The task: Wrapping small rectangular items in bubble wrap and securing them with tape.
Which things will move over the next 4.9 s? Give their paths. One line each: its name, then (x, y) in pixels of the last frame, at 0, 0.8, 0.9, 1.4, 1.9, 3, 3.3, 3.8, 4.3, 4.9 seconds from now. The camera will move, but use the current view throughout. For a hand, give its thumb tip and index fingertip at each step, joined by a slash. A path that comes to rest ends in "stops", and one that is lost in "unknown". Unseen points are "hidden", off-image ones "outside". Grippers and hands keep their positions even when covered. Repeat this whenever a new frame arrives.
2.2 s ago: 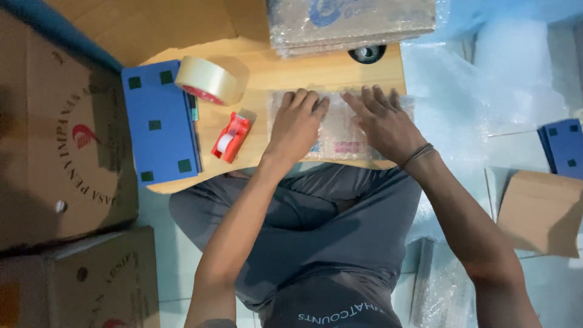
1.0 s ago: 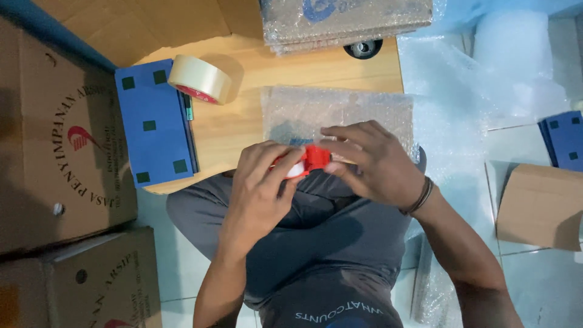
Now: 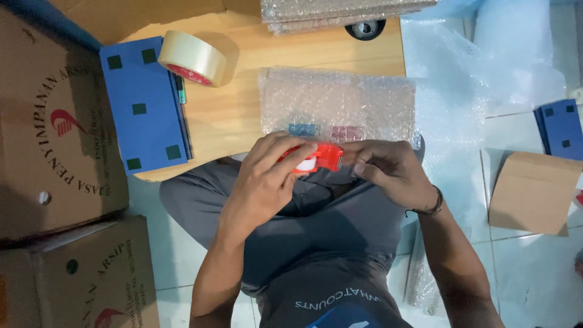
red tape dispenser: (313, 159) (317, 165) (318, 165) (325, 171) (323, 178) (222, 124) (225, 120) (233, 116) stops
bubble-wrapped flat brown package: (338, 108) (338, 108) (338, 108) (338, 108) (338, 108) (338, 108) (338, 108) (338, 108) (338, 108) (349, 120)
left hand: (307, 165)/(318, 146) (311, 171)/(323, 150) (313, 171)/(324, 150) (317, 173)/(328, 157) (324, 184)/(328, 164) (234, 133)/(212, 112) (257, 140)/(215, 112) (367, 165)/(362, 171) (375, 128)/(363, 137) (358, 75)/(362, 77)
right hand: (359, 166)/(361, 175) (352, 175)/(371, 179) (351, 176)/(372, 180) (353, 175)/(375, 182) (356, 178)/(374, 188) (388, 186)/(379, 180) (381, 191)/(373, 182) (353, 191)/(351, 189) (360, 164)/(355, 161) (358, 104)/(355, 98)

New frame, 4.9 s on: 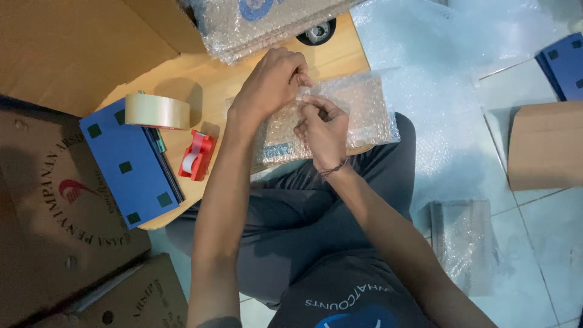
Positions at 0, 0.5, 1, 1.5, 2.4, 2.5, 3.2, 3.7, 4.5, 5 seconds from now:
red tape dispenser: (196, 155) (196, 155) (196, 155) (196, 155) (196, 155) (196, 155) (196, 155) (196, 155) (182, 154) (213, 184)
bubble-wrapped flat brown package: (314, 118) (311, 114) (310, 115) (309, 119) (306, 114) (307, 113) (296, 119) (302, 118) (263, 124) (263, 124)
left hand: (296, 78)/(300, 79) (306, 85)/(289, 69) (297, 85)/(292, 85) (293, 97)/(293, 100) (283, 111)/(287, 108) (284, 114)/(287, 105) (296, 134)/(299, 122) (301, 146)/(291, 116) (196, 164)/(158, 153) (215, 194)/(195, 178)
right hand: (306, 106)/(303, 100) (304, 103)/(325, 100) (301, 106)/(319, 104) (297, 117)/(312, 108) (314, 97)/(315, 87) (305, 102)/(301, 76) (342, 94)/(335, 75) (321, 132)/(332, 92) (288, 146)/(288, 142) (214, 185)/(208, 171)

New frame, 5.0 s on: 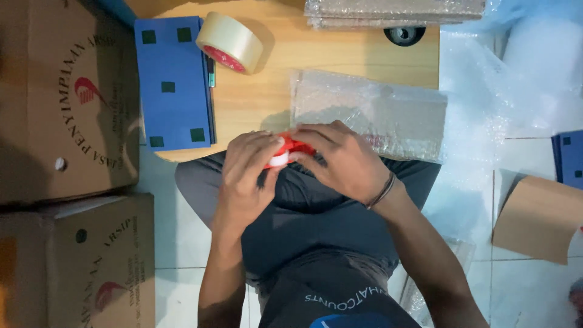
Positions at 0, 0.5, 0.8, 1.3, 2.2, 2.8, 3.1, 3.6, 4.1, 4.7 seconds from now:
red tape dispenser: (288, 149) (296, 152) (300, 153) (306, 156) (313, 159) (318, 167) (310, 165) (253, 106) (257, 98) (257, 98)
left hand: (286, 160)/(286, 137) (292, 160)/(296, 137) (292, 162)/(297, 139) (296, 165)/(299, 140) (302, 168)/(303, 146) (307, 175)/(306, 153) (307, 179)/(295, 147) (263, 118)/(237, 95) (330, 139)/(319, 112) (424, 115)/(419, 121)
right hand: (294, 152)/(293, 135) (310, 161)/(315, 155) (321, 166)/(325, 163) (342, 165)/(347, 170) (350, 171)/(363, 175) (354, 172)/(368, 176) (381, 154)/(388, 168) (386, 169)/(379, 163) (373, 169)/(375, 162) (407, 139)/(422, 131)

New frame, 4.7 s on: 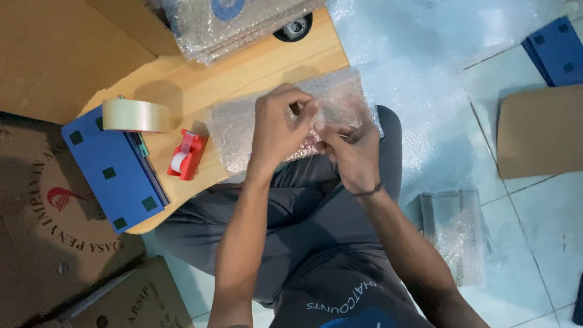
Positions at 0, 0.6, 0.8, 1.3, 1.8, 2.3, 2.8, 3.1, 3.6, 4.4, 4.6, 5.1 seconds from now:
bubble-wrapped flat brown package: (293, 121) (295, 124) (290, 124) (288, 121) (294, 120) (292, 120) (296, 123) (298, 126) (303, 133) (318, 138) (321, 133) (284, 18)
left hand: (317, 104)/(317, 111) (317, 86)/(314, 76) (314, 86)/(307, 77) (319, 87)/(319, 82) (328, 101)/(324, 86) (329, 100)/(317, 74) (327, 128)/(306, 90) (284, 143)/(253, 111) (276, 169)/(226, 145) (265, 191)/(250, 173) (271, 192)/(259, 170) (238, 86)/(231, 77)
right hand: (325, 127)/(340, 110) (325, 94)/(350, 87) (330, 99)/(349, 90) (351, 100)/(362, 100) (359, 96)/(366, 102) (374, 98)/(377, 106) (357, 111)/(376, 103) (357, 118)/(375, 109) (377, 128)/(385, 119) (402, 136)/(389, 127) (411, 128)/(396, 121) (381, 21)/(378, 25)

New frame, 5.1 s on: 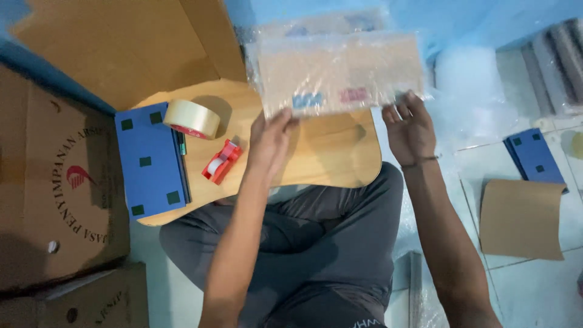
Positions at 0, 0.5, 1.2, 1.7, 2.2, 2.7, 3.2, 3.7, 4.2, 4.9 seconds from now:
bubble-wrapped flat brown package: (339, 75) (320, 36) stops
bubble wrap sheet: hidden hidden (424, 142) (424, 142) (424, 142) (424, 142) (424, 142) (424, 142) (418, 135) (460, 182)
left hand: (290, 114)/(285, 106) (281, 67)/(275, 73) (294, 175)/(299, 165) (242, 239)/(248, 235) (189, 199)/(175, 191) (336, 232)/(334, 228) (383, 232)/(380, 228) (406, 215)/(407, 212) (400, 194)/(401, 192) (404, 196)/(404, 193)
right hand: (409, 97)/(406, 99) (373, 50)/(375, 59) (375, 51)/(371, 73) (301, 135)/(317, 151) (299, 187)/(305, 185) (415, 210)/(422, 212) (427, 179)/(444, 180) (441, 177)/(446, 181) (434, 182)/(439, 186) (504, 201)/(509, 198)

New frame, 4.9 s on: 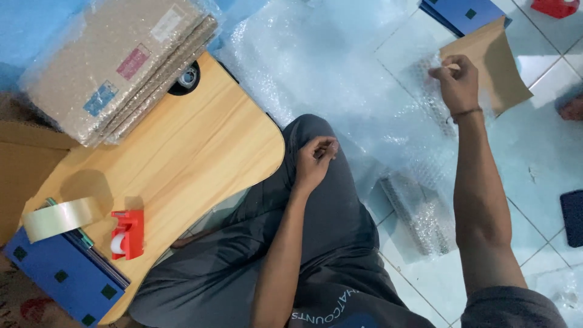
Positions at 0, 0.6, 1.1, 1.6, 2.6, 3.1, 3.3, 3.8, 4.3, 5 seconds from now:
bubble wrap sheet: (373, 100) (392, 126) (257, 76) (222, 66) (272, 46) (331, 53) (302, 82) stops
bubble wrap sheet: hidden hidden (367, 131) (378, 111) (508, 79) (462, 111) (445, 123) (404, 152) (298, 220) (226, 239)
left hand: (337, 147)/(336, 142) (286, 127)/(359, 107) (220, 88)/(214, 73) (201, 88)/(180, 32) (278, 66)/outside (316, 65)/(289, 67) (305, 90)/(275, 91) (314, 177)/(328, 168) (259, 250)/(248, 222) (195, 297)/(160, 282)
right hand: (440, 70)/(443, 63) (497, 116)/(478, 78) (376, 103)/(390, 87) (403, 79)/(400, 76) outside/(580, 13) unknown

